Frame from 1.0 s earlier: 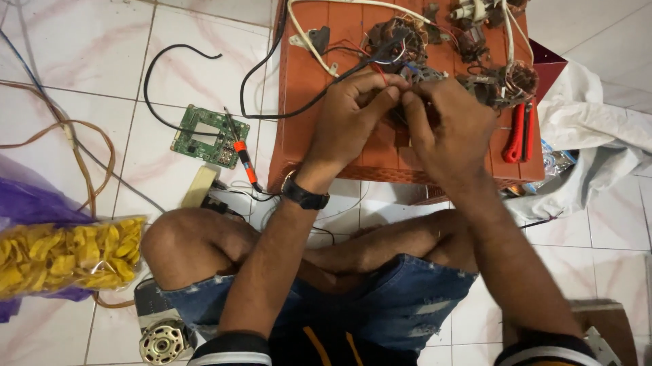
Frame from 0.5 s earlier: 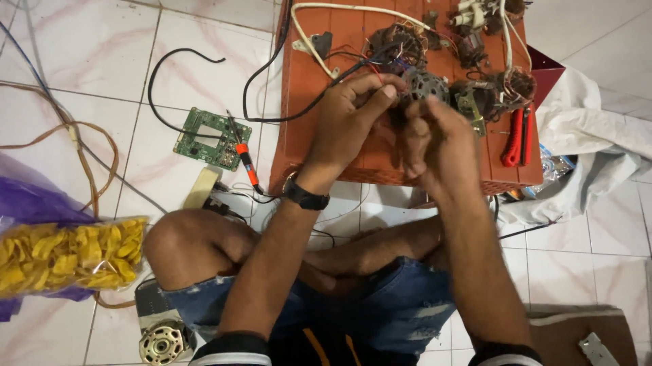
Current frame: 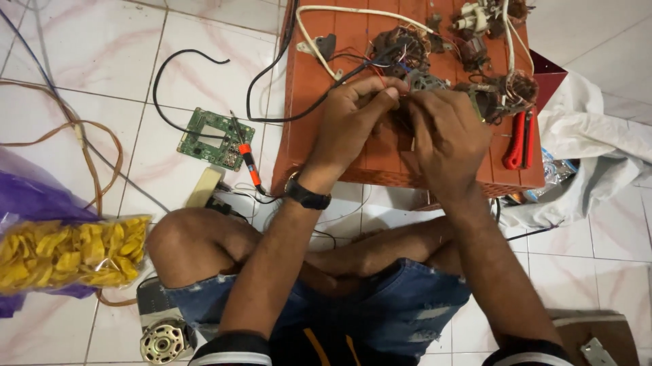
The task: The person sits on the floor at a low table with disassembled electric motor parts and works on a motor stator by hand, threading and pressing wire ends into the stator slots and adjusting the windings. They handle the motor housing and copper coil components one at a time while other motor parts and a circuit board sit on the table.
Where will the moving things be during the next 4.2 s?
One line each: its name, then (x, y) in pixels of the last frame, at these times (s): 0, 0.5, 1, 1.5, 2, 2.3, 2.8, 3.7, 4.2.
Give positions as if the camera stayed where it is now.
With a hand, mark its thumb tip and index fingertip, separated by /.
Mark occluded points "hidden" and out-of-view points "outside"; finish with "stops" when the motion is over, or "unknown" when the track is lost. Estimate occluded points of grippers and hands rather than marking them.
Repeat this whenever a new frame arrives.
black cable with thin coloured wire ends: (250, 116) (249, 116) (252, 114) (252, 115) (247, 116) (247, 113) (271, 78) (252, 62) (230, 36)
left hand: (395, 92)/(402, 93) (403, 93)/(412, 95) (395, 99)/(407, 98) (395, 98)/(409, 98) (388, 98)/(401, 94) (393, 95)/(398, 105) (408, 79)/(419, 87) (395, 61)/(408, 44) (380, 56)/(387, 33)
right hand: (411, 96)/(411, 92) (411, 93)/(409, 94) (416, 105)/(413, 116) (428, 107)/(418, 122) (409, 107)/(410, 90) (402, 95)/(404, 83) (417, 207)/(411, 203) (330, 198)/(335, 193) (313, 149)/(325, 142)

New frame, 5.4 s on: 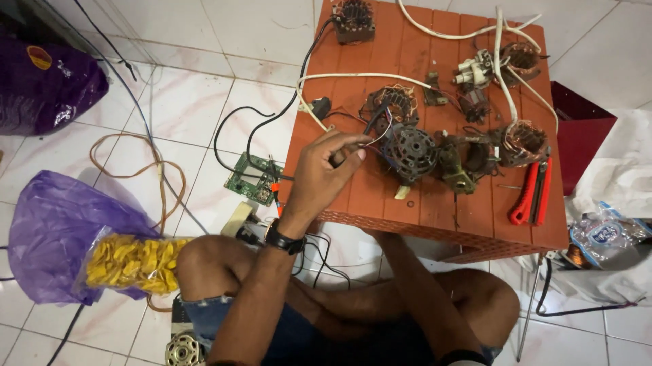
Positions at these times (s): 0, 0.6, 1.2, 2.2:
left hand: (365, 153)/(370, 139) (362, 153)/(371, 140) (370, 167)/(377, 152) (360, 129)/(365, 131)
right hand: (379, 262)/(390, 250) (354, 237)/(367, 224) (358, 263)/(365, 243) (380, 134)/(375, 111)

